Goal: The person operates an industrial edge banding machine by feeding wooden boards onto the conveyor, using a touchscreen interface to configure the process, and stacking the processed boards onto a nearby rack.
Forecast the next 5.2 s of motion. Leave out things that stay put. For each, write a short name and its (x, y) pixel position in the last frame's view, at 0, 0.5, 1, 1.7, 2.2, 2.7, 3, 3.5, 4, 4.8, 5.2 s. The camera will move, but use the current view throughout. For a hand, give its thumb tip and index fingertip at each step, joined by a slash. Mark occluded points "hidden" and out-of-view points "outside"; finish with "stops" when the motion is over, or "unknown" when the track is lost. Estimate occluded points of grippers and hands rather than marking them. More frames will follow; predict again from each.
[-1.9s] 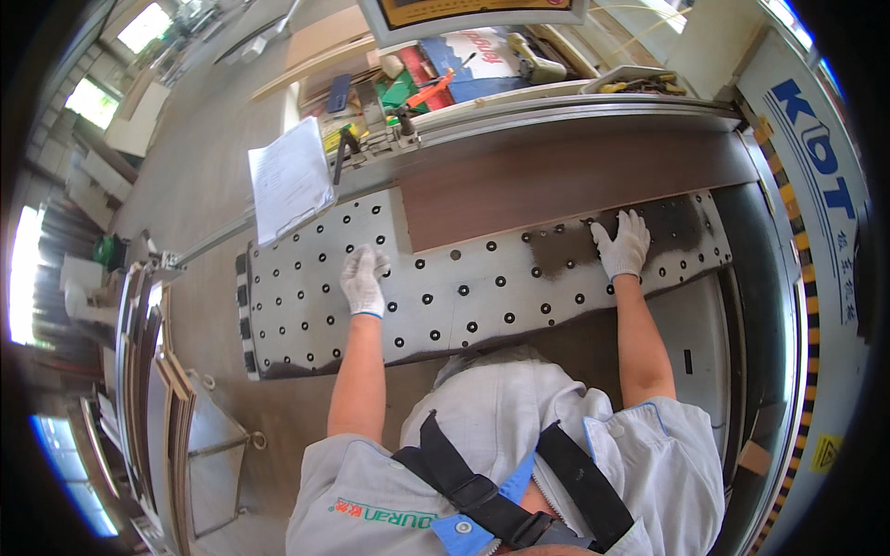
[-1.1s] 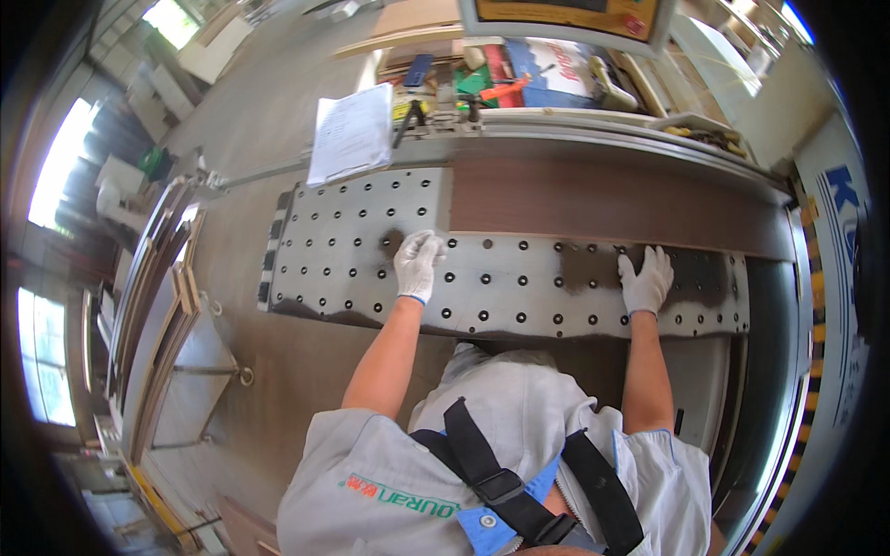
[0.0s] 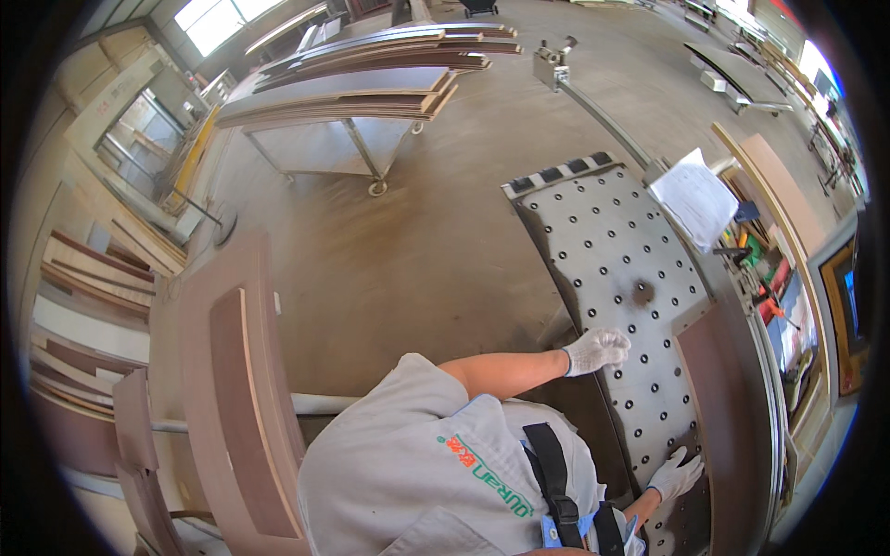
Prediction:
short brown wooden board: (734, 438) (734, 438) (734, 438) (738, 476) (734, 488) (744, 473) (727, 482) (730, 481) (741, 468) (744, 454) (744, 444)
left hand: (622, 353)/(626, 348) (448, 357)/(443, 359) (447, 312)/(449, 310) (657, 329)/(671, 296) (657, 326)/(670, 304) (662, 335)/(674, 309) (779, 411)/(805, 394) (818, 420)/(835, 404) (668, 361)/(681, 332) (643, 339)/(656, 321) (578, 268)/(582, 252)
right hand: (685, 448)/(700, 456) (649, 369)/(672, 369) (599, 345)/(629, 337) (708, 492)/(707, 520) (709, 491)/(707, 523) (710, 490)/(711, 516) (701, 494)/(708, 527) (701, 494)/(708, 529) (699, 493)/(706, 528) (660, 345)/(695, 349) (672, 342)/(701, 345)

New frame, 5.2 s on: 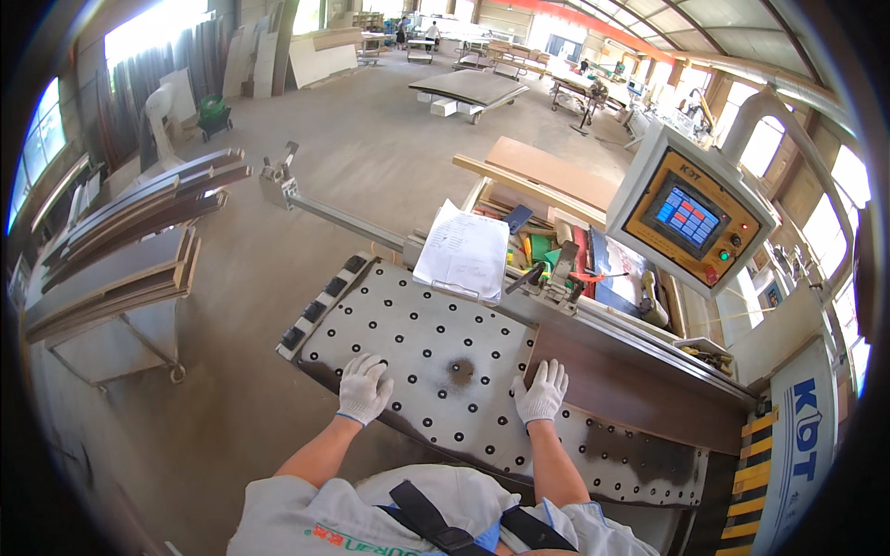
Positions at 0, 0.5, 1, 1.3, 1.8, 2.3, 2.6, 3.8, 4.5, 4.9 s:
short brown wooden board: (651, 396) (650, 394) (651, 394) (652, 394) (653, 395) (651, 395) (651, 395) hidden (651, 398) (642, 455)
left hand: (391, 382)/(385, 367) (394, 383)/(388, 370) (395, 384)/(389, 370) (394, 384)/(388, 371) (395, 384)/(388, 371) (395, 383)/(388, 371) (394, 384)/(388, 372) (394, 383)/(388, 372) (390, 378)/(385, 369) (479, 469)/(479, 475)

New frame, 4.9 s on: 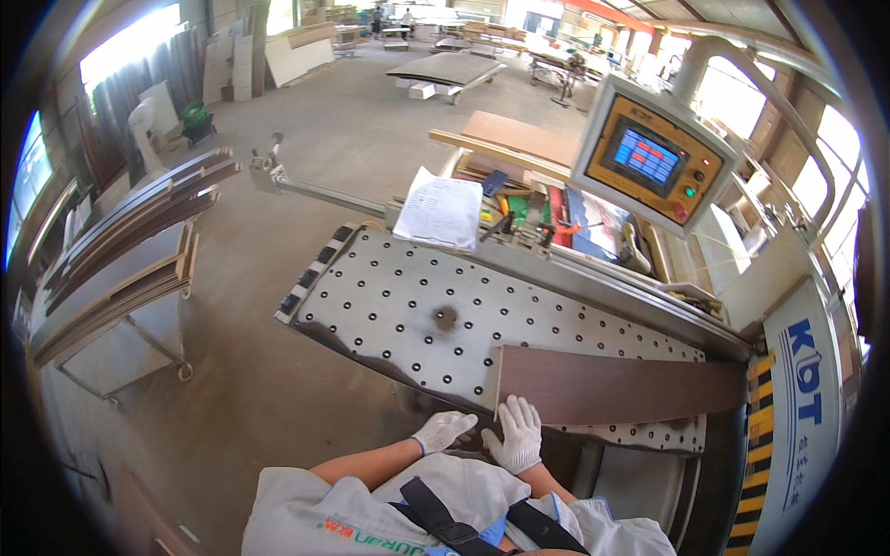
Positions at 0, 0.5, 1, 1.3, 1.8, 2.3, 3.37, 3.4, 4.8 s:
short brown wooden board: (633, 391) (605, 399) (430, 396) (382, 357) (570, 377) (549, 385) (585, 404) (586, 404) (584, 368)
left hand: (473, 415)/(474, 423) (458, 411)/(461, 412) (358, 383)/(361, 376) (348, 363)/(349, 336) (366, 392)/(362, 344) (324, 320)/(315, 323) (538, 385)/(530, 355) (539, 384)/(529, 354) (466, 355)/(472, 317)
right hand: (494, 428)/(506, 404) (581, 411)/(597, 402) (442, 387)/(469, 363) (428, 409)/(465, 388) (557, 408)/(546, 406) (588, 402)/(577, 411) (736, 372)/(743, 373) (737, 377)/(743, 378) (632, 492)/(647, 497)

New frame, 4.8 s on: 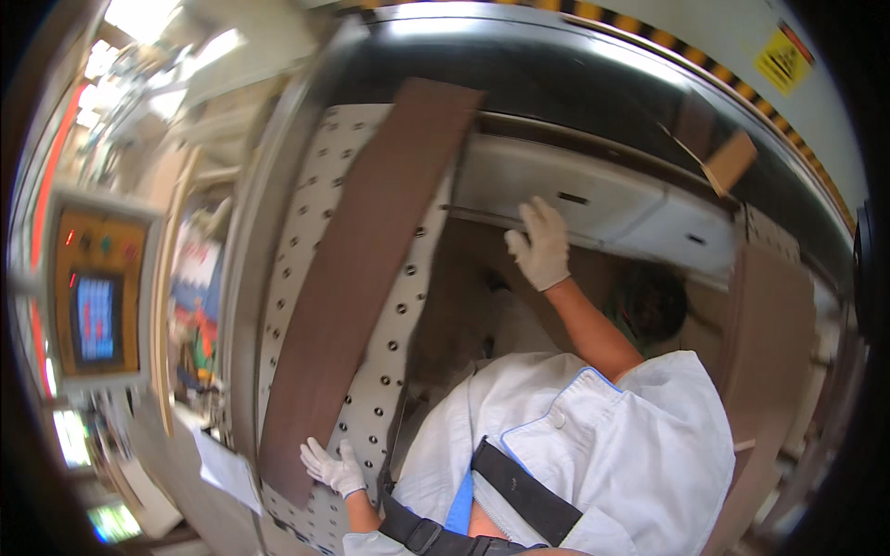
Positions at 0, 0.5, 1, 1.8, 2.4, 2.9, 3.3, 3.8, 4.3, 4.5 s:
short brown wooden board: (348, 285) (327, 296) (312, 218) (326, 187) (324, 202) (320, 199) (318, 214) (306, 235) (296, 254) (291, 262)
left hand: (346, 443)/(310, 441) (328, 471)/(297, 482) (320, 411)/(292, 430) (319, 403)/(297, 419) (163, 243)/(128, 252) (304, 280)/(266, 268) (338, 316)/(294, 314) (335, 301)/(294, 306) (339, 385)/(310, 397) (348, 456)/(333, 470)
right hand: (512, 239)/(525, 212) (367, 248)/(367, 198) (366, 182)/(361, 128) (373, 160)/(369, 110) (378, 158)/(369, 110) (378, 159)/(371, 110) (381, 156)/(371, 108) (376, 152)/(363, 110) (324, 338)/(283, 306) (315, 380)/(275, 347)

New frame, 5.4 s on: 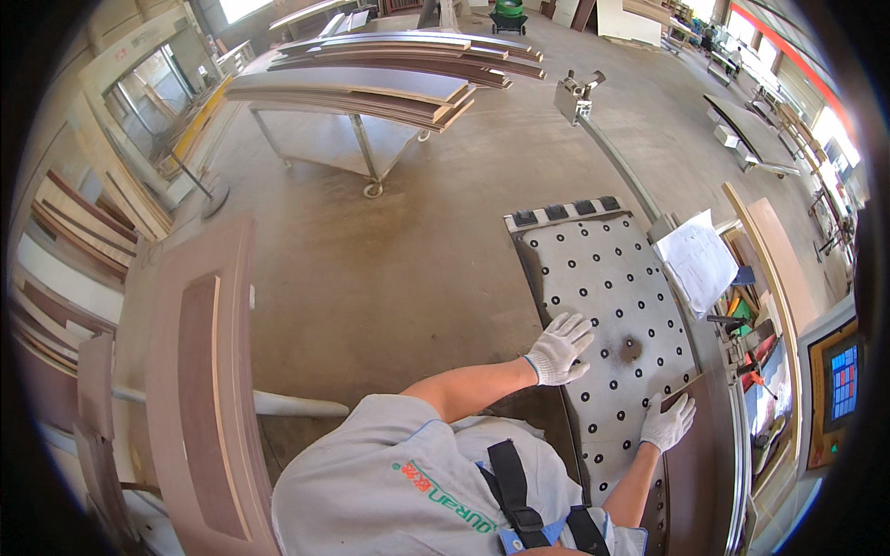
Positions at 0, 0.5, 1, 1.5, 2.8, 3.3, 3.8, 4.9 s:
short brown wooden board: (699, 486) (699, 489) (699, 484) (699, 483) (705, 523) (697, 526) (655, 552) (626, 513)
left hand: (583, 366)/(589, 334) (584, 366)/(589, 335) (582, 365)/(588, 337) (582, 364)/(588, 338) (566, 370)/(571, 344) (531, 442)/(534, 419) (544, 484)/(552, 481) (533, 439)/(543, 450)
right hand: (660, 397)/(688, 395) (660, 398)/(687, 395) (659, 397)/(686, 395) (661, 397)/(687, 395) (651, 389)/(678, 387) (648, 388)/(676, 386) (563, 465)/(587, 453) (613, 410)/(637, 428)

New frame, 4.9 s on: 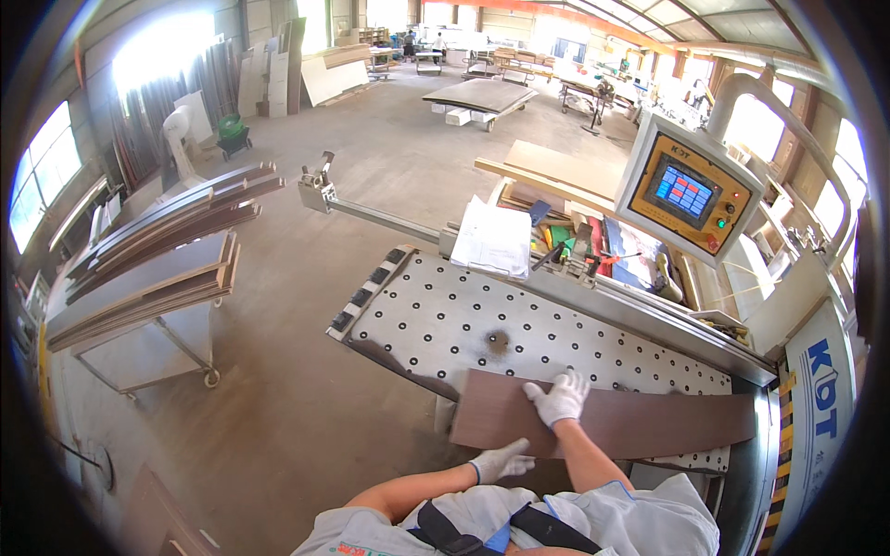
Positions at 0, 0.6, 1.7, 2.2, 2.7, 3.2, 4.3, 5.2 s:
short brown wooden board: (619, 424) (429, 387) (201, 233) (179, 237) (156, 269) (143, 265) (143, 265) hidden
long brown wooden board: (139, 278) (139, 278) (139, 278) (139, 278) (139, 278) (143, 283) (190, 302) (270, 313)
left hand: (501, 455)/(517, 454) (439, 419)/(440, 405) (185, 248)/(187, 247) (156, 252)/(159, 252) (137, 269)/(142, 268) (127, 308)/(131, 315) (117, 314)/(124, 316) unknown
right hand: (531, 386)/(561, 377) (537, 395)/(553, 397) (326, 213)/(329, 216) (235, 195)/(237, 197) (206, 249)/(211, 248) (174, 267)/(181, 257) (247, 304)/(251, 304) (366, 357)/(369, 358)

